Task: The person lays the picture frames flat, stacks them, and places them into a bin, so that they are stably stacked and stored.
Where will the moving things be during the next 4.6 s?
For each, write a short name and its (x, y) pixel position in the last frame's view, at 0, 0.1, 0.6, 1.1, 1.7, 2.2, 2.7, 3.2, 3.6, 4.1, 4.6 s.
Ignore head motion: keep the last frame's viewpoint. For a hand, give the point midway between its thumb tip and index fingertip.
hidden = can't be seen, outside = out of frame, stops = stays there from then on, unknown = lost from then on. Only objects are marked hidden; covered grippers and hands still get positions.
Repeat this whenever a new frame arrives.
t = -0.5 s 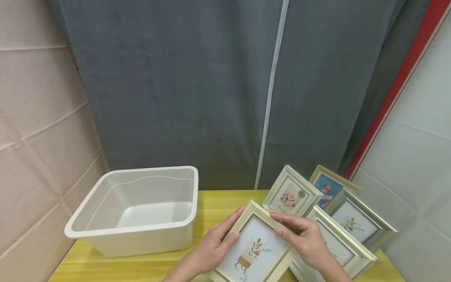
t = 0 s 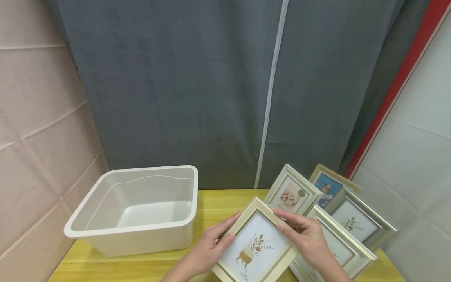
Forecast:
cream wooden frame with deer picture: (254, 247) (255, 245) (256, 242) (247, 251) (241, 260) (240, 263) stops
left hand: (236, 226) (235, 227) (228, 232) (223, 233) (222, 239) (222, 241) stops
right hand: (278, 220) (278, 219) (282, 219) (276, 237) (273, 253) (271, 261) (270, 266) (268, 265) (268, 266) (266, 268) (264, 266)

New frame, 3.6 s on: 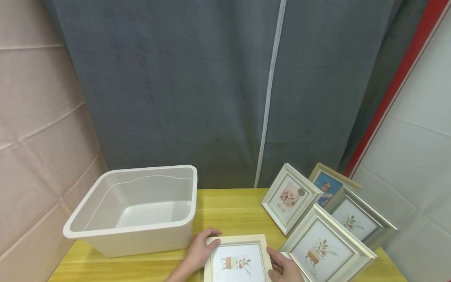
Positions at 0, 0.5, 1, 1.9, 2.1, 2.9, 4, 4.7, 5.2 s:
white frame with deer picture: (322, 250) (322, 250) (322, 250) (322, 250) (322, 250) (322, 250) (321, 251) (313, 253) (296, 257)
left hand: (221, 240) (220, 241) (219, 242) (218, 241) (217, 240) (216, 241) (222, 235) (226, 233) (232, 234)
right hand: (268, 265) (266, 267) (264, 266) (272, 251) (280, 241) (342, 217) (335, 231) (335, 231) (321, 232)

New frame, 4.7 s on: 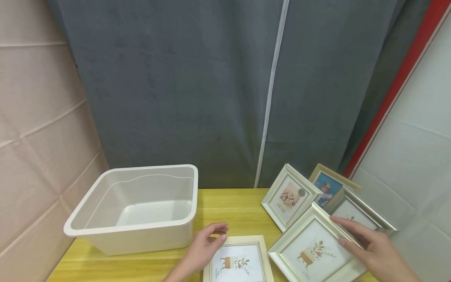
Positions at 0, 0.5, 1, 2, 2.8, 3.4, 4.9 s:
white frame with deer picture: (315, 251) (298, 256) (274, 265) (252, 261) (253, 260) (256, 251) (243, 249)
left hand: (227, 232) (232, 234) (242, 236) (240, 228) (239, 229) (234, 233) (217, 225)
right hand: (335, 231) (321, 232) (297, 237) (274, 232) (275, 232) (281, 226) (274, 243)

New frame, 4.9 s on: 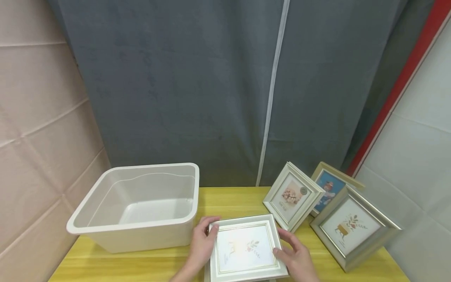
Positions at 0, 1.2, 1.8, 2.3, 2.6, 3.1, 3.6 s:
white frame with deer picture: (245, 248) (240, 254) stops
left hand: (219, 224) (216, 229) (217, 233) stops
right hand: (276, 242) (272, 254) (271, 253) (272, 252) (273, 253) (281, 232) (303, 192)

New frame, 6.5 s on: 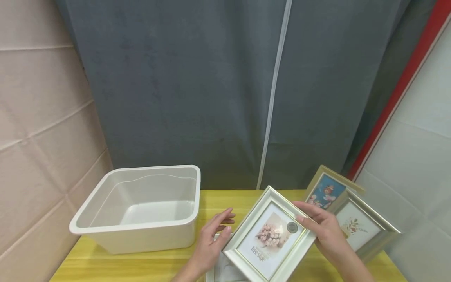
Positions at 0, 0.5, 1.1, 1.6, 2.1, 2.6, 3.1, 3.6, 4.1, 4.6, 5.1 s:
white frame with pink flower picture: (271, 237) (262, 253) (256, 265) (256, 266) (254, 260) (254, 256) (255, 251) (250, 245) (241, 253) (240, 257) (241, 252)
left hand: (230, 220) (236, 224) (240, 233) (239, 234) (237, 235) (235, 237) (230, 240) (219, 232) (215, 232) (216, 233) (218, 229)
right hand: (296, 213) (287, 228) (279, 238) (277, 238) (280, 234) (280, 233) (283, 231) (282, 234) (277, 252) (277, 259) (276, 259)

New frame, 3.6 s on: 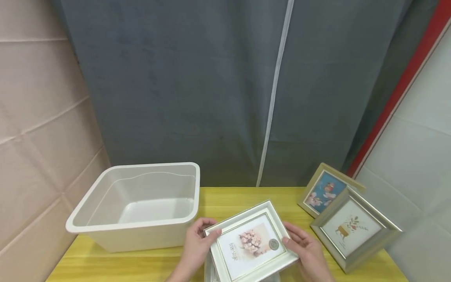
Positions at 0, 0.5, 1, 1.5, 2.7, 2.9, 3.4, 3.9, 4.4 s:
white frame with pink flower picture: (250, 244) (241, 251) stops
right hand: (282, 232) (278, 250) (277, 257) (276, 257) (274, 261) stops

